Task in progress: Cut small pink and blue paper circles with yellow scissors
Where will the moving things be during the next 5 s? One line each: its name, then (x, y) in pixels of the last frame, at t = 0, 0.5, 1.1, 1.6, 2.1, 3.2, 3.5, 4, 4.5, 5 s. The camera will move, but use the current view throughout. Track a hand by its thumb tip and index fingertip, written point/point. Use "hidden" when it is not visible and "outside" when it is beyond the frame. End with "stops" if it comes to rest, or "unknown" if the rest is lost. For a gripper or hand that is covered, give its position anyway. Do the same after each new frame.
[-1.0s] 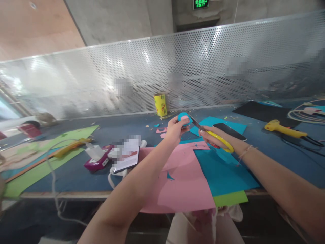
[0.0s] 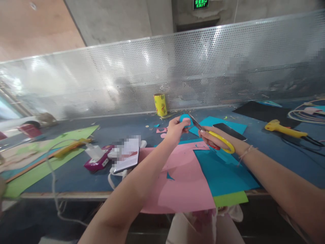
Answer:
blue paper piece with pink circle: (185, 121) (185, 121) (190, 123) (191, 123) (186, 120) (185, 121) (185, 121) (186, 121) (191, 123) (193, 124)

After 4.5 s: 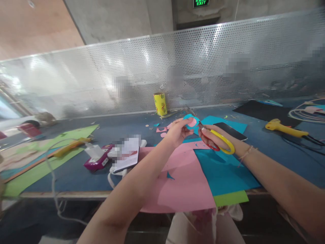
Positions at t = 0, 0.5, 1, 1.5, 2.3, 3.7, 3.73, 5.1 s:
right hand: (199, 128)/(203, 138) (196, 129)/(203, 138) (199, 132)/(205, 136) (200, 134)/(206, 138) (201, 133)/(208, 139) (202, 136)/(206, 138) (201, 136)/(206, 138) (198, 129)/(206, 136)

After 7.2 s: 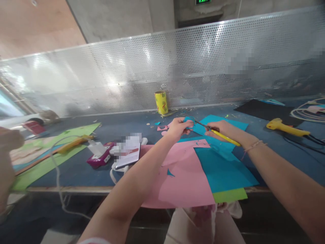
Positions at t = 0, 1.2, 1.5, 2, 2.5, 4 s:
blue paper piece with pink circle: (189, 122) (190, 122) (187, 121) (191, 120) (185, 115) (186, 118)
left hand: (196, 124)/(191, 126) (198, 121)/(191, 124) (195, 122)/(190, 121) (196, 123)/(193, 123) (190, 114)/(186, 119) (190, 118)/(187, 122)
right hand: (203, 134)/(208, 135) (203, 125)/(206, 132) (201, 127)/(204, 131) (201, 128)/(206, 131) (201, 131)/(207, 135) (198, 130)/(205, 136)

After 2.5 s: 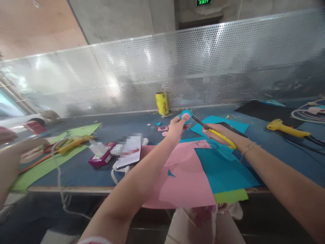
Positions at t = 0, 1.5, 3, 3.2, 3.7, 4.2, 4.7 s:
blue paper piece with pink circle: (185, 116) (187, 119) (191, 123) (190, 123) (189, 120) stops
left hand: (191, 115)/(187, 119) (191, 119)/(188, 122) (195, 122)/(190, 124) (196, 123)/(191, 123) (194, 120)/(190, 121) (191, 123)/(188, 123) (191, 123)/(188, 124)

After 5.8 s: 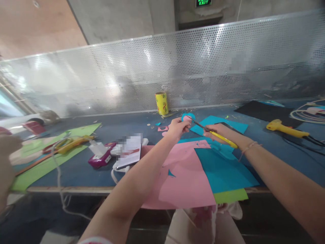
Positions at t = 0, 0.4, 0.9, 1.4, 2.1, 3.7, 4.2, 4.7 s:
blue paper piece with pink circle: (188, 119) (188, 119) (191, 121) (191, 122) (192, 124) (188, 118) stops
left hand: (192, 122)/(187, 123) (192, 121)/(187, 123) (197, 122)/(192, 124) (197, 123)/(190, 125) (200, 123)/(194, 126) (192, 122)/(190, 124) (194, 120)/(191, 122) (194, 120)/(190, 122)

